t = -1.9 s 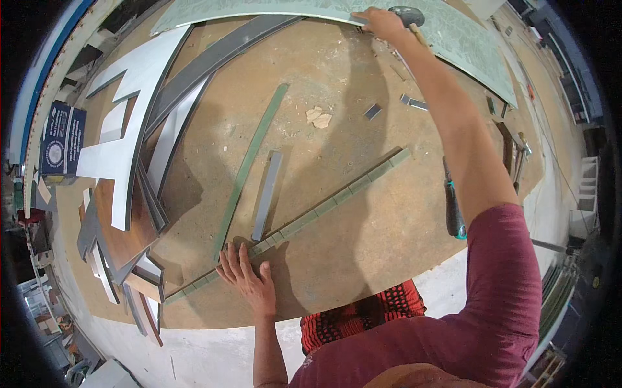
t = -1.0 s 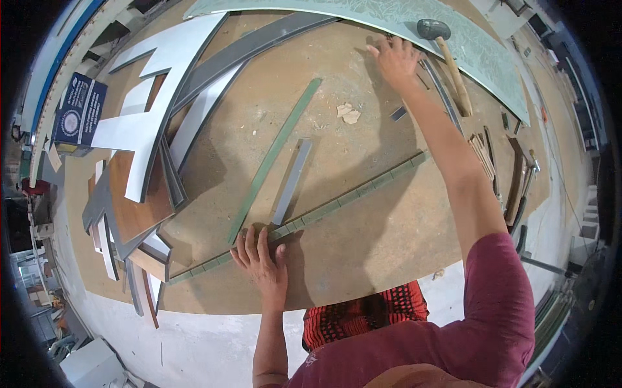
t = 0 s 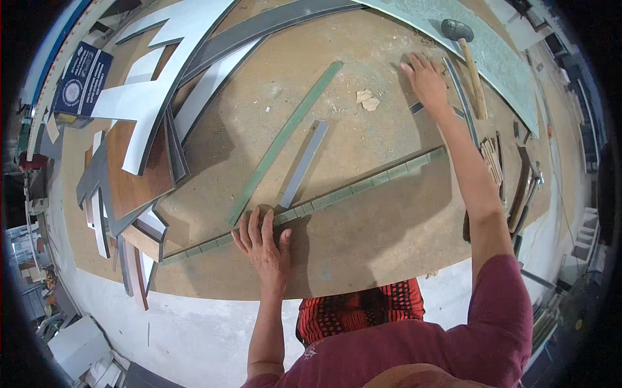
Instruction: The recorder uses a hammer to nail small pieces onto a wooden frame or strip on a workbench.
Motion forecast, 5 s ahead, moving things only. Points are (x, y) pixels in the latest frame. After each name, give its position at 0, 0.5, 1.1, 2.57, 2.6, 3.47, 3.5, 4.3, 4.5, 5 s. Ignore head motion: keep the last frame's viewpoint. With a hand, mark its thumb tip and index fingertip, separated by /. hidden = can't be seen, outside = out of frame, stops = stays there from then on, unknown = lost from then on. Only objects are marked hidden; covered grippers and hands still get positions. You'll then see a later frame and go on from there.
long green notched strip: (301, 210) (301, 210) (301, 210) (311, 222) (316, 221) (326, 213) (333, 214) (414, 222) stops
left hand: (288, 229)/(268, 212) (291, 230)/(271, 214) (289, 230)/(268, 213) (296, 226)/(286, 219) (295, 226)/(286, 219) (301, 214)/(293, 205) (307, 215)/(299, 206) (431, 81)/(429, 77) (421, 77)/(419, 72) (424, 83)/(417, 73)
right hand: (401, 67)/(409, 53) (395, 30)/(402, 18) (422, 52)/(431, 41) (424, 197)/(430, 184) (427, 198)/(434, 185) (515, 172)/(526, 169) (516, 172)/(527, 171) (513, 175)/(523, 176) stops

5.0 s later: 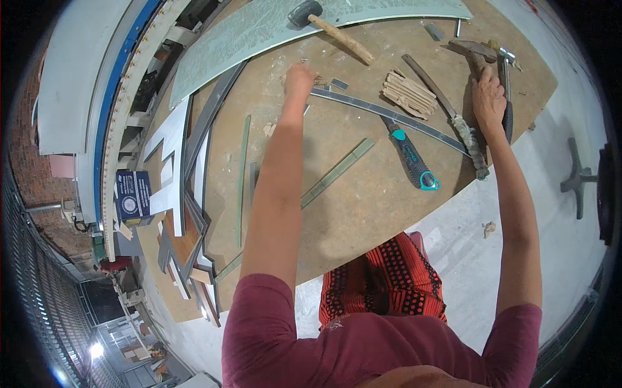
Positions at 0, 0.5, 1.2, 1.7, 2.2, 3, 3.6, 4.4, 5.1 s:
left hand: (320, 75)/(312, 72) (289, 53)/(291, 58) (293, 58)/(281, 59) (292, 122)/(292, 129) (300, 74)/(298, 67) (284, 109)/(281, 111) (301, 78)/(295, 79) (316, 88)/(315, 83) (351, 149)/(346, 146)

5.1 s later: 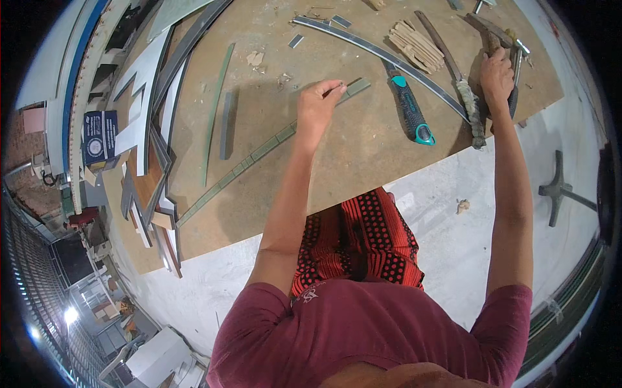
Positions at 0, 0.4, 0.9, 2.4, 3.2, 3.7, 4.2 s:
wooden-handled steel hammer: (494, 42) (494, 42) (494, 42) (351, 123) (389, 194) (390, 210) (400, 205)
left hand: (343, 88)/(338, 85) (342, 89)/(335, 86) (347, 92)/(342, 85) (353, 87)/(349, 82) (303, 80)/(300, 76) (331, 98)/(328, 94) (348, 120)/(347, 114)
right hand: (485, 53)/(498, 55) (483, 52)/(497, 55) (482, 51)/(497, 49) (372, 133)/(378, 93) (397, 200)/(404, 169) (398, 210)/(404, 178) (404, 199)/(409, 173)

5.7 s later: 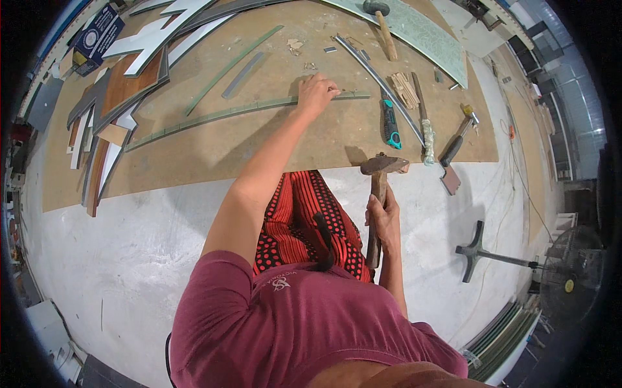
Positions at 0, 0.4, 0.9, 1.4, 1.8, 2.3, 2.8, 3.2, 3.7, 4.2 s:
wooden-handled steel hammer: (379, 187) (382, 127) (355, 103) (353, 102) (354, 101) (354, 104) (359, 150) (352, 153) stops
left hand: (337, 94)/(334, 92) (336, 96)/(333, 90) (335, 97)/(332, 91) (333, 96)/(329, 91) (334, 97)/(330, 91) (333, 97)/(331, 90) (313, 68)/(307, 65) (315, 74)/(309, 71) (316, 88)/(314, 86) (317, 92)/(314, 90)
right hand: (373, 195)/(375, 183) (375, 136)/(374, 129) (349, 112)/(354, 96) (347, 112)/(350, 100) (349, 110)/(352, 98) (348, 112)/(354, 95) (351, 160)/(360, 145) (344, 165)/(359, 147) (345, 165)/(364, 146) (345, 165)/(365, 146)

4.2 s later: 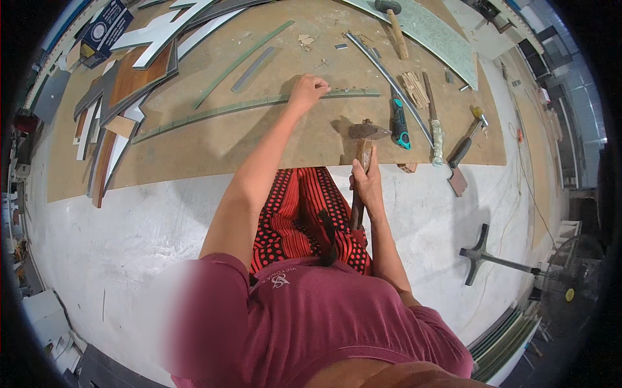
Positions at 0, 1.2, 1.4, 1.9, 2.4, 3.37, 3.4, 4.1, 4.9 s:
wooden-handled steel hammer: (364, 153) (350, 97) (350, 95) (372, 148) (367, 156) (365, 160) (365, 159) (364, 160) (368, 151)
long green notched strip: (253, 103) (253, 103) (253, 103) (246, 105) (273, 100) stops
left hand: (327, 89)/(324, 87) (328, 93)/(326, 88) (328, 93)/(325, 88) (289, 105)/(284, 90) (322, 93)/(316, 83) (319, 67)/(318, 71) (320, 67)/(320, 72) (341, 81)/(336, 79) (342, 87)/(340, 83)
right hand: (354, 162)/(374, 144) (344, 109)/(353, 89) (343, 105)/(354, 85) (366, 160)/(375, 139) (360, 165)/(375, 149) (356, 169)/(370, 151) (356, 169)/(370, 151) (355, 169)/(368, 151) (362, 158)/(367, 145)

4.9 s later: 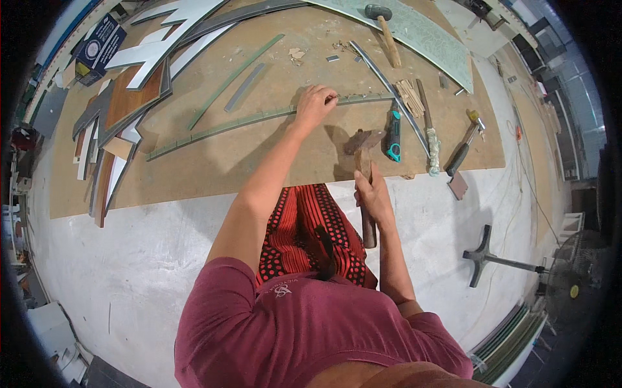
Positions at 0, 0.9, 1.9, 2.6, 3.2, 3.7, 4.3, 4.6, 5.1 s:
wooden-handled steel hammer: (363, 165) (356, 107) (355, 155) (357, 153) (351, 121) (362, 123) (372, 158) stops
left hand: (335, 100)/(333, 96) (333, 102)/(333, 95) (323, 89)/(316, 89) (319, 97)/(316, 96) (321, 100)/(319, 97) (318, 106)/(320, 102) (323, 115)/(324, 110) (310, 101)/(309, 96) (320, 96)/(316, 94)
right hand: (357, 173)/(362, 159) (353, 116)/(356, 104) (349, 164)/(360, 144) (351, 163)/(358, 144) (345, 131)/(351, 113) (356, 133)/(359, 117) (364, 165)/(372, 148) (362, 167)/(375, 149) (365, 167)/(371, 153)

